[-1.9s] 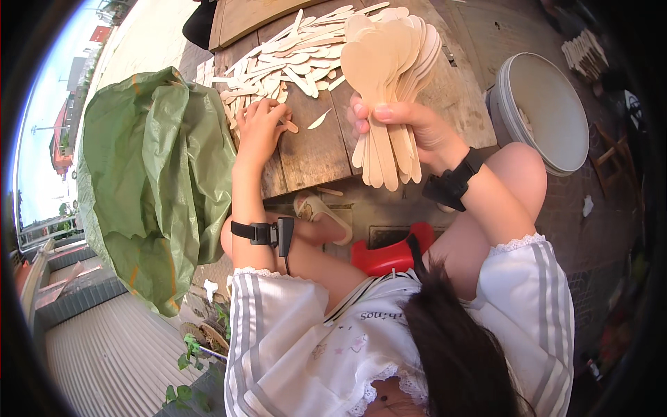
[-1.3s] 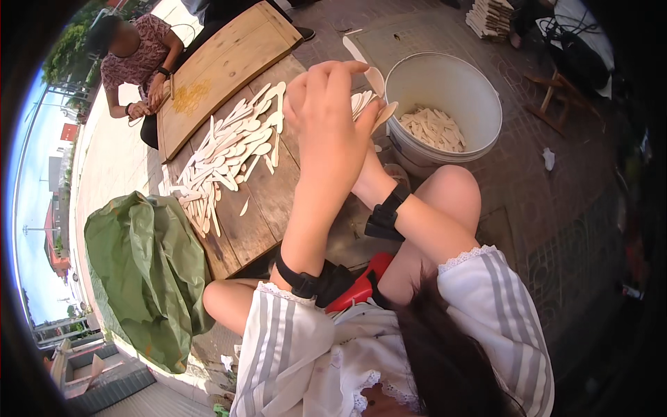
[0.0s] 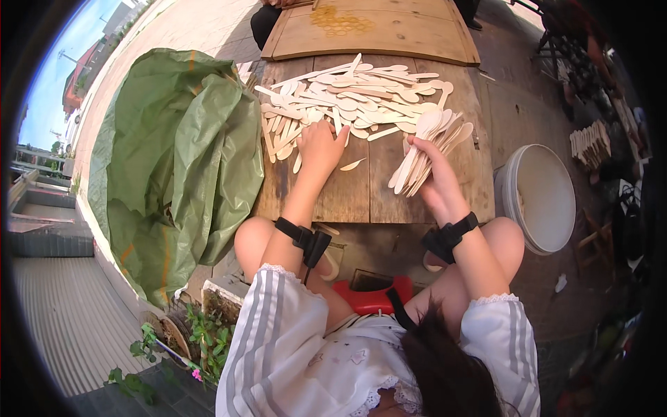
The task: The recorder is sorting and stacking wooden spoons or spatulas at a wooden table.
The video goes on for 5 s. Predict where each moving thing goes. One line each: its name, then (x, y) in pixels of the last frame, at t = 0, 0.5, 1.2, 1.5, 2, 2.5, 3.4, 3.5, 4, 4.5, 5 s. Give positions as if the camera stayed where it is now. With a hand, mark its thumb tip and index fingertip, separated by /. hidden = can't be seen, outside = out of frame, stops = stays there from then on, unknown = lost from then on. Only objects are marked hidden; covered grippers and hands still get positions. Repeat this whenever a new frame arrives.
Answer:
large bundle of wooden spoons: (427, 149) (423, 148) (415, 147) (420, 149) (430, 147) (422, 146) (426, 149) (429, 149) (425, 145) (422, 143) (416, 141)
wooden spoon: (338, 121) (338, 121) (338, 121) (338, 121) (343, 133) (407, 140) hidden hidden hidden hidden hidden
wooden spoon: hidden hidden hidden hidden hidden hidden hidden hidden (306, 98) (327, 112) (340, 124)
left hand: (343, 133)/(333, 137) (319, 144)/(313, 152) (386, 179)/(380, 188) (374, 159)/(363, 165) (340, 146)/(328, 148) (382, 182)/(372, 181) (342, 127)/(351, 119) (343, 126)/(349, 122) (309, 97)/(311, 91) (311, 102)/(316, 99) (335, 118)/(335, 121)
right hand: (418, 141)/(411, 139) (412, 140)/(405, 139) (399, 146)/(399, 134) (404, 143)/(406, 132) (419, 138)/(412, 129) (408, 140)/(404, 131) (412, 140)/(409, 136) (414, 139)/(411, 135) (412, 134)/(407, 130) (406, 134)/(404, 127) (398, 138)/(397, 131)

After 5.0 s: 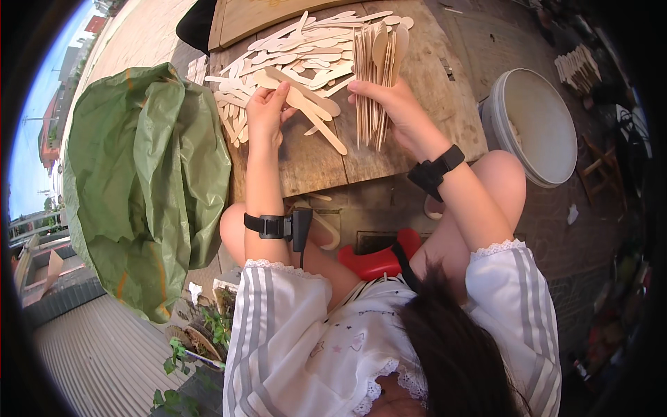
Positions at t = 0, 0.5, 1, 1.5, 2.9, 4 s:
large bundle of wooden spoons: (376, 83) (376, 81) (350, 86) (365, 81) (397, 76) (391, 79)
wooden spoon: (295, 88) (256, 83) (295, 85) (330, 83) hidden hidden
left hand: (287, 83)/(289, 86) (263, 73)/(262, 76) (310, 84)/(304, 78) (337, 101)/(330, 105) (292, 90)/(289, 87) (296, 84)/(309, 92)
right hand: (353, 85)/(353, 78) (353, 83)/(353, 76) (328, 114)/(332, 86) (339, 100)/(349, 79) (377, 68)/(369, 67) (370, 69)/(365, 66)

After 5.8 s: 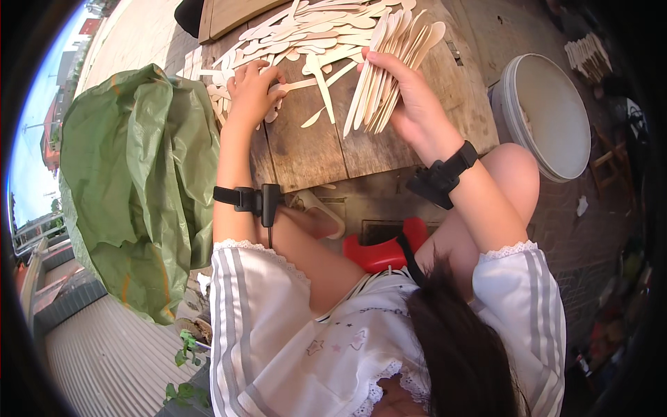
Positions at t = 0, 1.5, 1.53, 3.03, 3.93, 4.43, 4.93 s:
large bundle of wooden spoons: (389, 71) (390, 53) (388, 53) (417, 57) (386, 70) (396, 63) (393, 57)
wooden spoon: (294, 87) (357, 38) (358, 38) hidden hidden hidden hidden
wooden spoon: hidden hidden hidden (311, 48) (356, 50) hidden hidden
left hand: (277, 90)/(278, 79) (347, 75)/(341, 74) (352, 78)/(346, 77) (311, 59)/(315, 60) (339, 93)/(360, 71) (314, 80)/(303, 74) (321, 81)/(321, 85)
right hand: (374, 52)/(362, 51) (362, 59)/(374, 40) (360, 60)/(374, 40) (404, 36)/(401, 38) (366, 56)/(361, 52) (372, 51)/(368, 51) (375, 46)/(370, 45)

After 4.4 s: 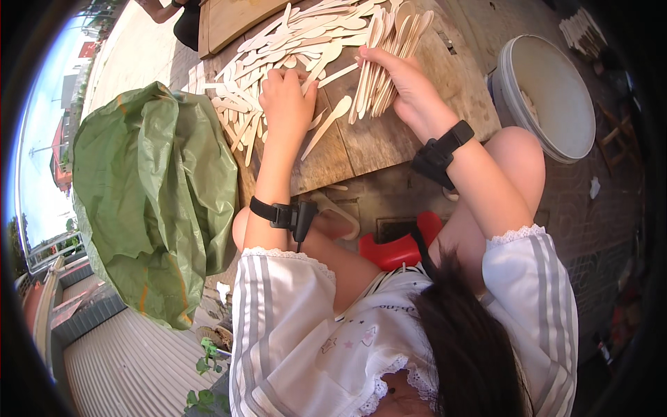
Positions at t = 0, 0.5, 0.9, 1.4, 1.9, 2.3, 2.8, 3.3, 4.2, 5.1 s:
large bundle of wooden spoons: (389, 60) (384, 54) (374, 66) (367, 95) (341, 123) (348, 137) (346, 114) (346, 47) outside hidden
wooden spoon: (321, 65) (322, 53) (343, 64) hidden hidden hidden hidden hidden hidden hidden
left hand: (314, 84)/(303, 80) (319, 85)/(321, 88) (345, 96)/(362, 96) (344, 120)/(335, 75) (375, 167)/(327, 95) (380, 164)/(324, 102) (379, 144)/(319, 88) (341, 123)/(306, 82) (350, 109)/(376, 103) (283, 109)/(348, 75)
right hand: (364, 51)/(361, 51) (365, 46)/(362, 45) (351, 79)/(349, 60) (351, 130)/(350, 86) (341, 145)/(333, 106) (342, 158)/(328, 137) (343, 142)/(331, 119) (327, 58)/(329, 54) (207, 3)/outside (257, 94)/(268, 79)

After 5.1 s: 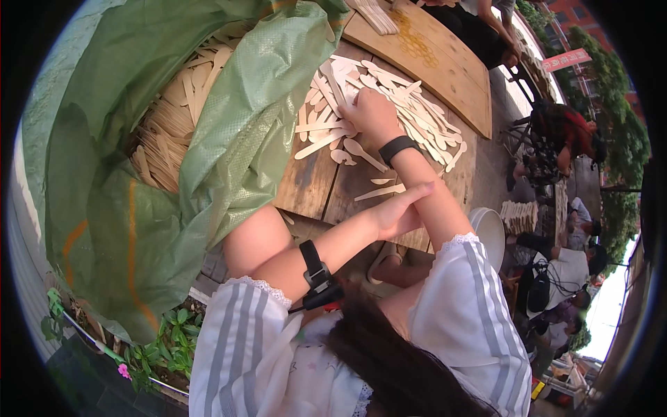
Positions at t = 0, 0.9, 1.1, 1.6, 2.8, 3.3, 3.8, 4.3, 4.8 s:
small bundle of wooden spoons: hidden hidden hidden hidden (453, 184) (431, 182) (426, 179) (422, 193) (424, 203)
left hand: (432, 181)/(444, 185) (438, 196)/(452, 201) (430, 184)/(449, 186) (426, 176)/(446, 178) (426, 163)/(432, 161) (442, 185)/(441, 171) (436, 195)/(437, 180) (434, 212)/(436, 198) (423, 227)/(432, 213)
right hand: (345, 107)/(361, 107) (347, 114)/(362, 108) (337, 104)/(357, 102) (351, 105)/(357, 104) (446, 204)/(434, 201) (431, 198)/(414, 197) (428, 195)/(424, 176) (404, 203)/(406, 188) (411, 206)/(411, 190)

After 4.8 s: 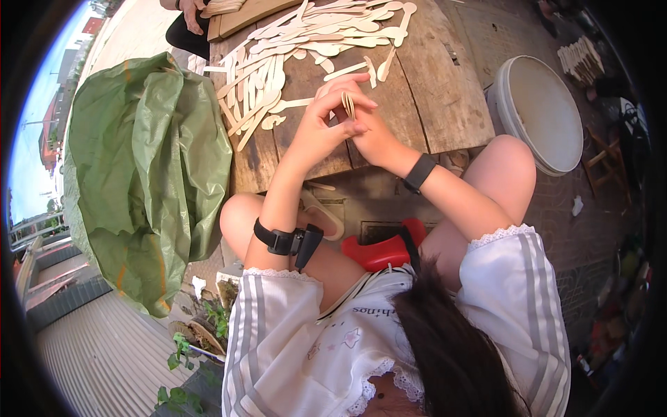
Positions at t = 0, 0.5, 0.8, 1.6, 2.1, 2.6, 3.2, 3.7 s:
small bundle of wooden spoons: (348, 106) (344, 121) (355, 134) (374, 98) (368, 98) (370, 81) (364, 85) (362, 98)
wooden spoon: hidden hidden hidden hidden (230, 115) (273, 86) (341, 89) hidden
left hand: (367, 132)/(372, 109) (375, 131)/(382, 105) (378, 142)/(383, 130) (249, 113)/(243, 105) (241, 121)/(240, 116) (264, 112)/(265, 113) (338, 121)/(340, 120) (335, 122)/(332, 120)
right hand: (335, 121)/(324, 104) (332, 126)/(329, 118) (329, 138)/(324, 127) (349, 94)/(361, 114) (345, 96)/(355, 119) (348, 78)/(343, 101) (341, 83)/(329, 100) (329, 98)/(338, 118)

